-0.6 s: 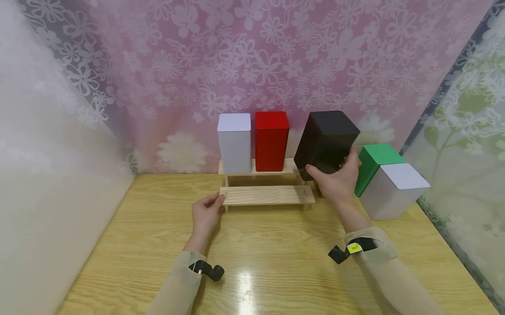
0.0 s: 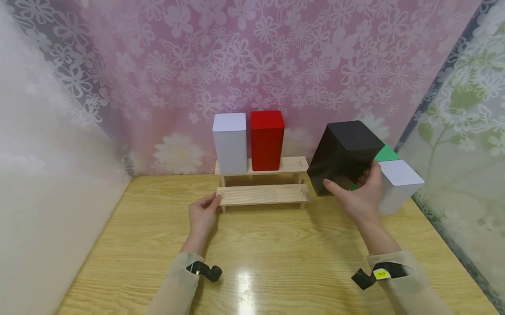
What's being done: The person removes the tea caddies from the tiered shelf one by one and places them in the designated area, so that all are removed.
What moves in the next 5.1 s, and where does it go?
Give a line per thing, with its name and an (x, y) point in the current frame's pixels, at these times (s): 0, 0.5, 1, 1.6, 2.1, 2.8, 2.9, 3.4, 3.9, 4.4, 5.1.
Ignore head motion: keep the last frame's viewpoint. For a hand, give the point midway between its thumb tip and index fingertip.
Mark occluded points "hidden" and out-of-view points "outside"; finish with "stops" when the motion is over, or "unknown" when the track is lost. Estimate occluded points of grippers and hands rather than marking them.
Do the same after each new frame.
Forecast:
black tea caddy: (344, 157) (355, 174) (359, 195) (353, 200) (352, 198) (348, 192) (347, 191) (346, 190) stops
right hand: (346, 166) (357, 185) (361, 204) (357, 210) (355, 208) (353, 202) (352, 202) (351, 201) (354, 201) (364, 202) (352, 195)

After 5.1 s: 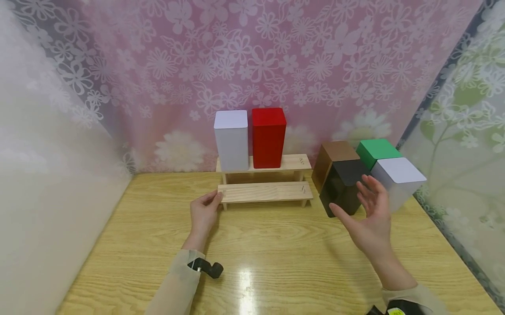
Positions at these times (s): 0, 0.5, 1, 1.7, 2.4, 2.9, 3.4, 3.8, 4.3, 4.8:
red tea caddy: (268, 137) (268, 137) (268, 137) (268, 137) (269, 137) (269, 136) (282, 137) (295, 142) (321, 145) (354, 153)
right hand: (354, 192) (322, 181) (304, 175) (287, 160) (273, 146) (272, 143) (283, 144) (298, 150) (326, 155) (357, 163)

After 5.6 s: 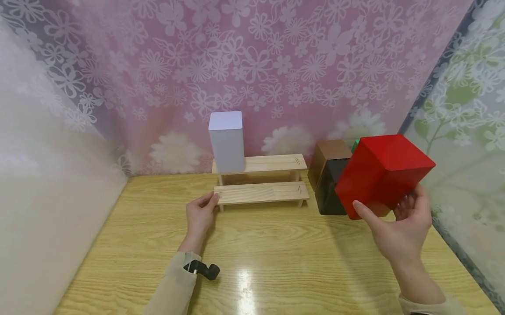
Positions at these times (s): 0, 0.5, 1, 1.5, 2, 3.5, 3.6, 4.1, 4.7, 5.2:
red tea caddy: (381, 176) (379, 199) (363, 214) (355, 218) (355, 214) (355, 209) stops
right hand: (383, 189) (382, 213) (366, 225) (359, 229) (359, 224) (370, 217) (373, 216) (373, 197) (331, 178) (297, 169)

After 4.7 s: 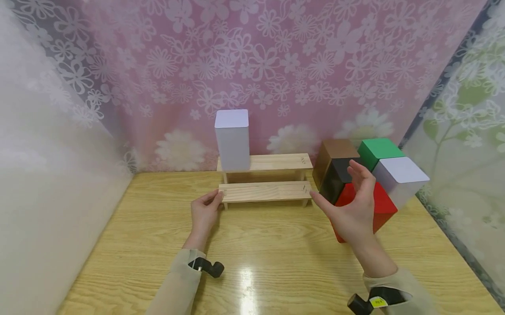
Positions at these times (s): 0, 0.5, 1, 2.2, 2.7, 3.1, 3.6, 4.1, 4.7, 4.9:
white tea caddy: (233, 139) (233, 139) (233, 139) (233, 138) (234, 137) (243, 136) (264, 136) (296, 133) (339, 135) (354, 135)
right hand: (338, 178) (303, 168) (279, 162) (242, 143) (239, 139) (248, 139) (271, 135) (304, 131) (347, 133) (363, 134)

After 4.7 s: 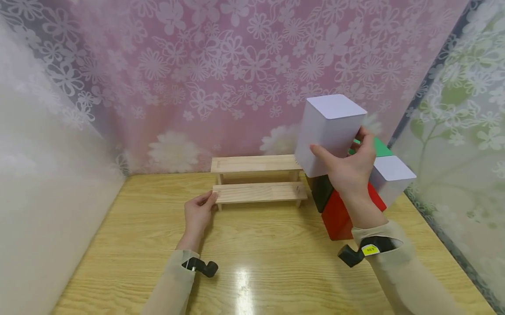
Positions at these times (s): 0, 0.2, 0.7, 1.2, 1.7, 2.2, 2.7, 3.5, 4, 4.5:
white tea caddy: (329, 135) (343, 135) (392, 137) (433, 151) (445, 168) (436, 194) (416, 215) (408, 215) stops
right hand: (336, 133) (352, 134) (400, 139) (440, 152) (460, 171) (446, 197) (426, 218) (416, 221) (415, 218) (434, 214)

